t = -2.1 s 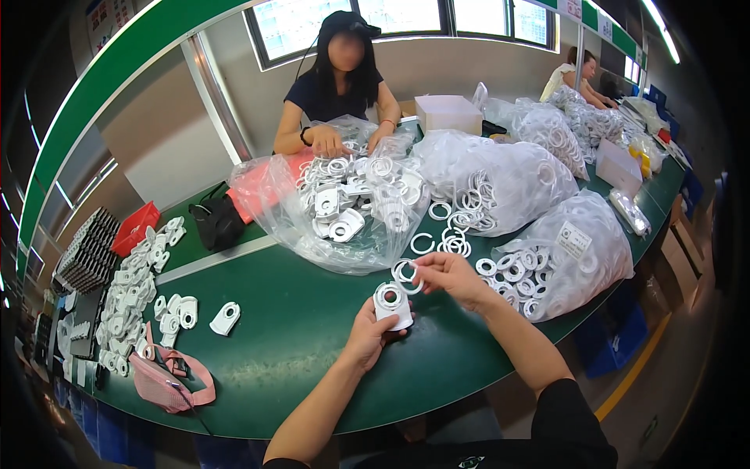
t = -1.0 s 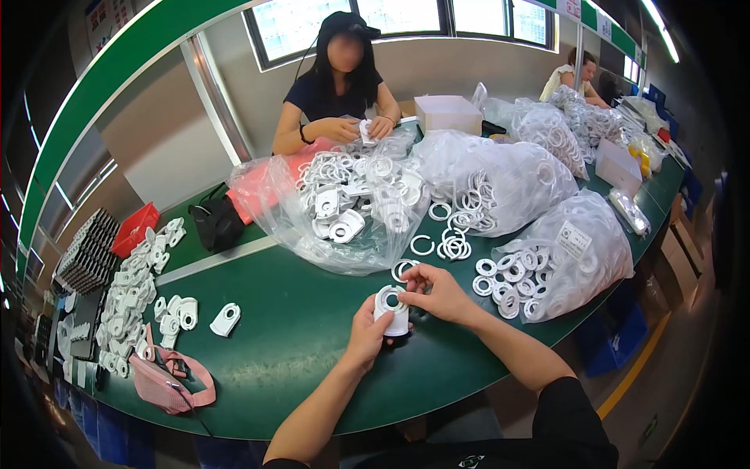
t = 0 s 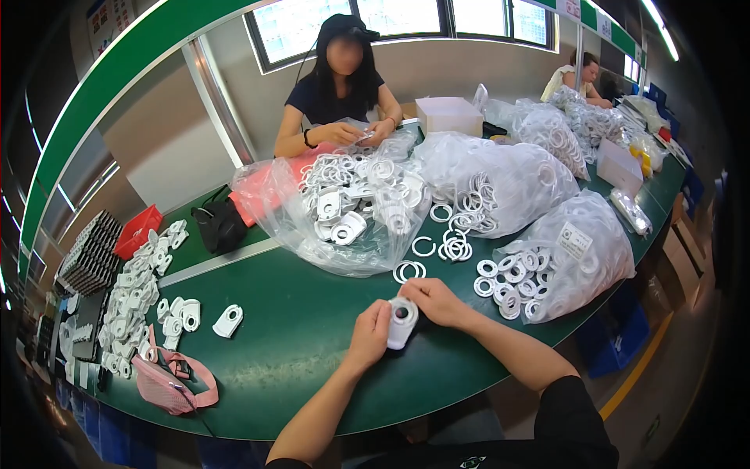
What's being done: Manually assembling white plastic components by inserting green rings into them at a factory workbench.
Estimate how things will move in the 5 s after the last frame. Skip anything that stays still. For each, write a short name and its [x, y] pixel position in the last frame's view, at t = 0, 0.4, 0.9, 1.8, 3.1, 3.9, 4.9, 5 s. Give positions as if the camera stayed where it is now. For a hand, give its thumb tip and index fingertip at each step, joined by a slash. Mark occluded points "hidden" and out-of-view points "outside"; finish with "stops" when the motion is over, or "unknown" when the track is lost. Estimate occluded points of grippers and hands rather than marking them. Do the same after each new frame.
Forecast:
white plastic housing: [401, 324] [407, 310] [408, 325] [384, 301] [197, 279] stops
white split ring: [402, 312] [402, 308] [400, 321] [384, 290] hidden hidden hidden hidden
left hand: [389, 306]/[391, 313] [384, 300]/[402, 309] [389, 310]/[387, 324] [382, 307]/[374, 295] [356, 229]/[354, 221] [360, 280]/[343, 233] [374, 307]/[381, 300] [378, 311]/[390, 302]
right hand: [403, 295]/[403, 300] [405, 291]/[399, 295] [401, 308]/[401, 309] [404, 296]/[398, 287] [405, 305]/[402, 301] [414, 293]/[412, 289] [403, 314]/[397, 308] [398, 322]/[391, 316]

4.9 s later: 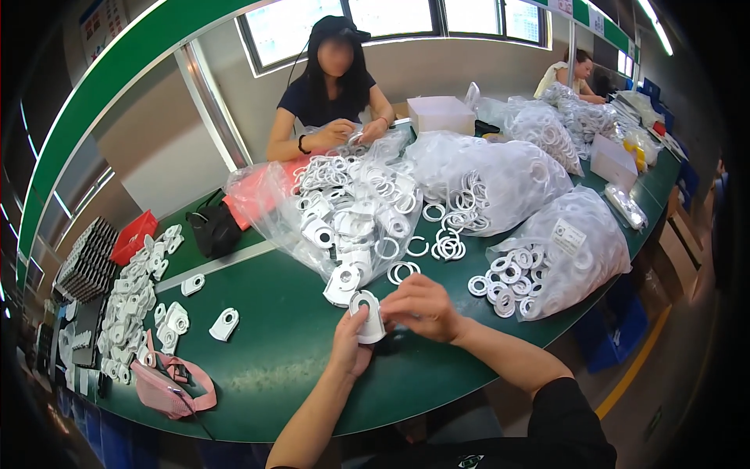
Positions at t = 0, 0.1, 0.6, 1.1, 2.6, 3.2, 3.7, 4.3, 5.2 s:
white plastic housing: [368, 318] [380, 322] [383, 325] [383, 322] [374, 312] [376, 313] [381, 314] [380, 331] [387, 315]
white split ring: hidden hidden hidden [421, 268] [374, 302] [380, 300] [385, 303] [400, 311] [397, 303]
white split ring: hidden hidden hidden [409, 270] [390, 287] stops
left hand: [368, 308]/[375, 301] [372, 311]/[383, 302] [370, 311]/[388, 307] [382, 316]/[389, 308] [380, 319]/[378, 298] [386, 319]/[377, 298] [386, 319]/[386, 300] [402, 321]/[398, 300] [395, 310]/[397, 307]
right hand: [396, 314]/[389, 308] [392, 322]/[384, 316] [404, 288]/[405, 277] [419, 269]/[422, 261] [395, 307]/[394, 298] [400, 287]/[398, 284] [393, 294]/[394, 290] [401, 291]/[399, 292] [401, 291]/[393, 291]

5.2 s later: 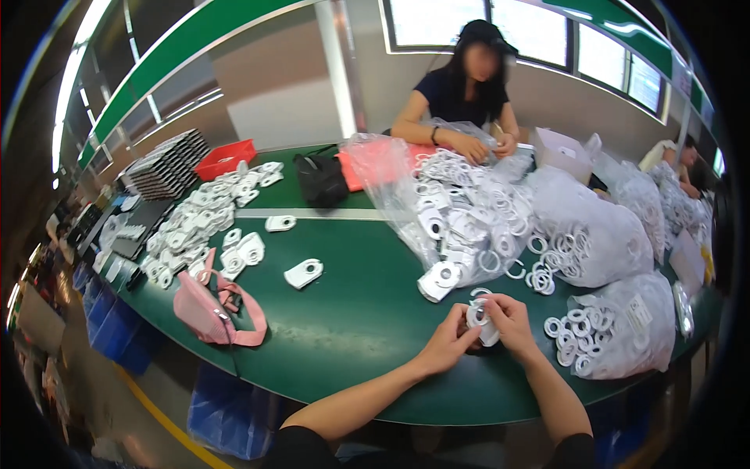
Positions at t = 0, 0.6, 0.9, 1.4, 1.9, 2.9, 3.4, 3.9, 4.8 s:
white plastic housing: [483, 321] [474, 341] [471, 313] [466, 314] [279, 245] [263, 230] stops
white plastic housing: [439, 280] [439, 280] [439, 280] [439, 280] [439, 280] [459, 324] [451, 311] [465, 318] [470, 335]
white split ring: [479, 314] [464, 337] [468, 303] [467, 305] hidden hidden hidden hidden hidden
white split ring: [480, 297] [480, 297] [480, 297] [480, 297] [480, 297] [479, 295] [490, 289] [466, 307] [474, 326]
left hand: [477, 320]/[478, 318] [460, 323]/[456, 327] [466, 317]/[459, 308] [458, 324]/[458, 306] [324, 247]/[311, 241] [459, 309]/[467, 306] [451, 315]/[457, 298] [465, 331]/[470, 304] [473, 328]/[472, 323]
right hand: [488, 304]/[479, 302] [472, 325]/[463, 319] [481, 303]/[477, 300] [477, 315]/[480, 299] [540, 311]/[539, 299] [479, 308]/[477, 298] [499, 292]/[497, 294] [483, 302]/[479, 306] [480, 314]/[475, 313]

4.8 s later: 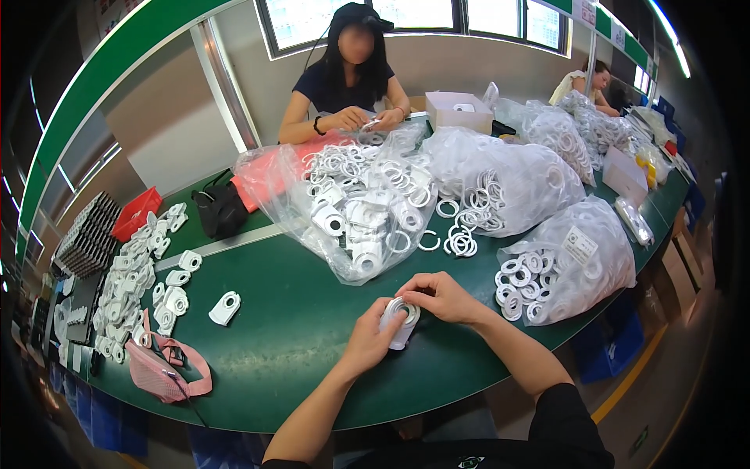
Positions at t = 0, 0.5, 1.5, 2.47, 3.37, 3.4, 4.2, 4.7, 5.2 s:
white plastic housing: [400, 322] [401, 333] [405, 325] [389, 307] [195, 305] stops
white plastic housing: hidden hidden hidden hidden [362, 259] [365, 260] [393, 320] [390, 315] [381, 306]
white split ring: [402, 312] [405, 321] [396, 323] [389, 295] hidden hidden hidden hidden hidden
white split ring: [429, 240] [429, 240] [429, 240] [429, 240] [429, 240] [429, 240] [429, 240] [429, 241] [404, 277]
white round insert: hidden hidden hidden hidden hidden hidden [410, 296] [385, 304] [376, 296]
left hand: [401, 314]/[400, 309] [391, 311]/[388, 318] [388, 310]/[384, 319] [388, 315]/[382, 303] [365, 264]/[346, 264] [365, 263]/[347, 263] [375, 300]/[388, 297] [385, 306]/[391, 296] [382, 310]/[383, 290]
right hand: [404, 298]/[399, 298] [402, 305]/[403, 303] [400, 310]/[399, 309] [407, 298]/[402, 291] [486, 250]/[487, 245] [490, 254]/[491, 247] [411, 283]/[401, 284] [425, 267]/[423, 248] [415, 284]/[413, 279]

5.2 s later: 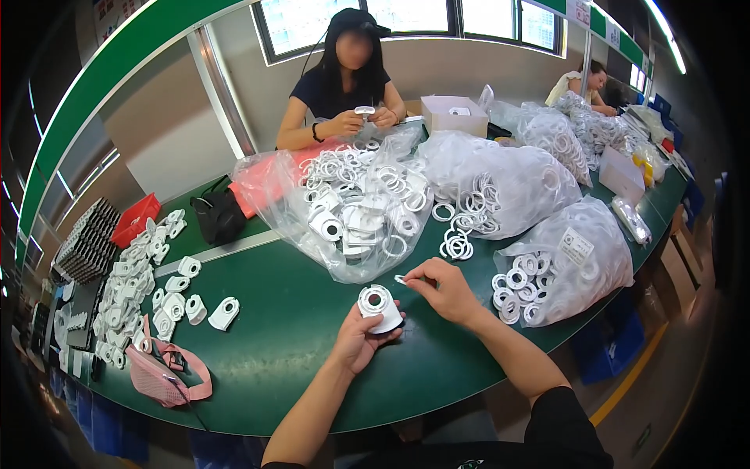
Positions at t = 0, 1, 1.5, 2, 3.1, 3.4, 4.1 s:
white plastic housing: [380, 310] [389, 324] [391, 324] [389, 330] [395, 324] [398, 324] [398, 307]
white split ring: [402, 280] [391, 309] [393, 309] [402, 316] [402, 310] [404, 313] [394, 296]
left hand: [381, 313]/[382, 294] [390, 319]/[402, 308] [395, 321]/[403, 306] [404, 324]/[406, 304] [403, 322]/[406, 302] [401, 322]/[403, 310] [390, 308]/[393, 301]
right hand: [413, 287]/[411, 282] [408, 328]/[402, 322] [408, 328]/[404, 321] [408, 295]/[404, 297] [405, 297]/[401, 291] [407, 301]/[402, 300] [409, 287]/[404, 290]

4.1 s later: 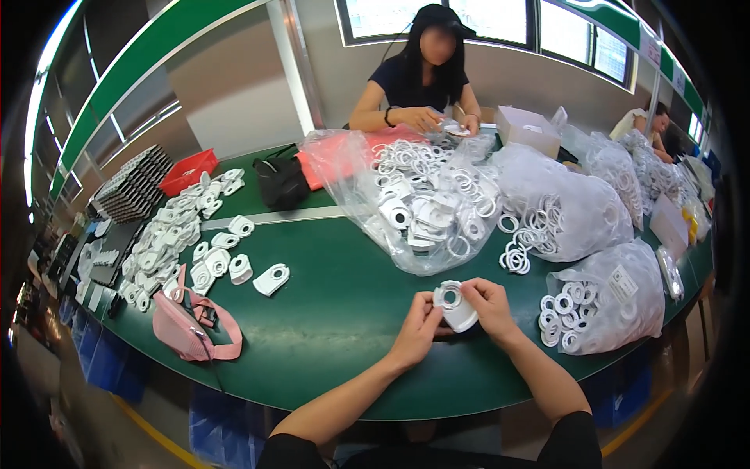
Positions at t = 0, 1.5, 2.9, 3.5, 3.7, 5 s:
white plastic housing: [455, 306] [443, 305] [258, 240] stops
white plastic housing: hidden hidden [400, 198] [444, 327] [438, 323] [444, 314]
left hand: [441, 306]/[445, 300] [433, 312]/[431, 287] [410, 217]/[399, 203] [441, 315]/[448, 310] [442, 321]/[440, 309] [447, 326]/[451, 303]
right hand: [464, 289]/[457, 292] [455, 299]/[456, 293] [522, 256]/[523, 245] [454, 304]/[452, 290] [493, 274]/[496, 259] [537, 243]/[537, 240]

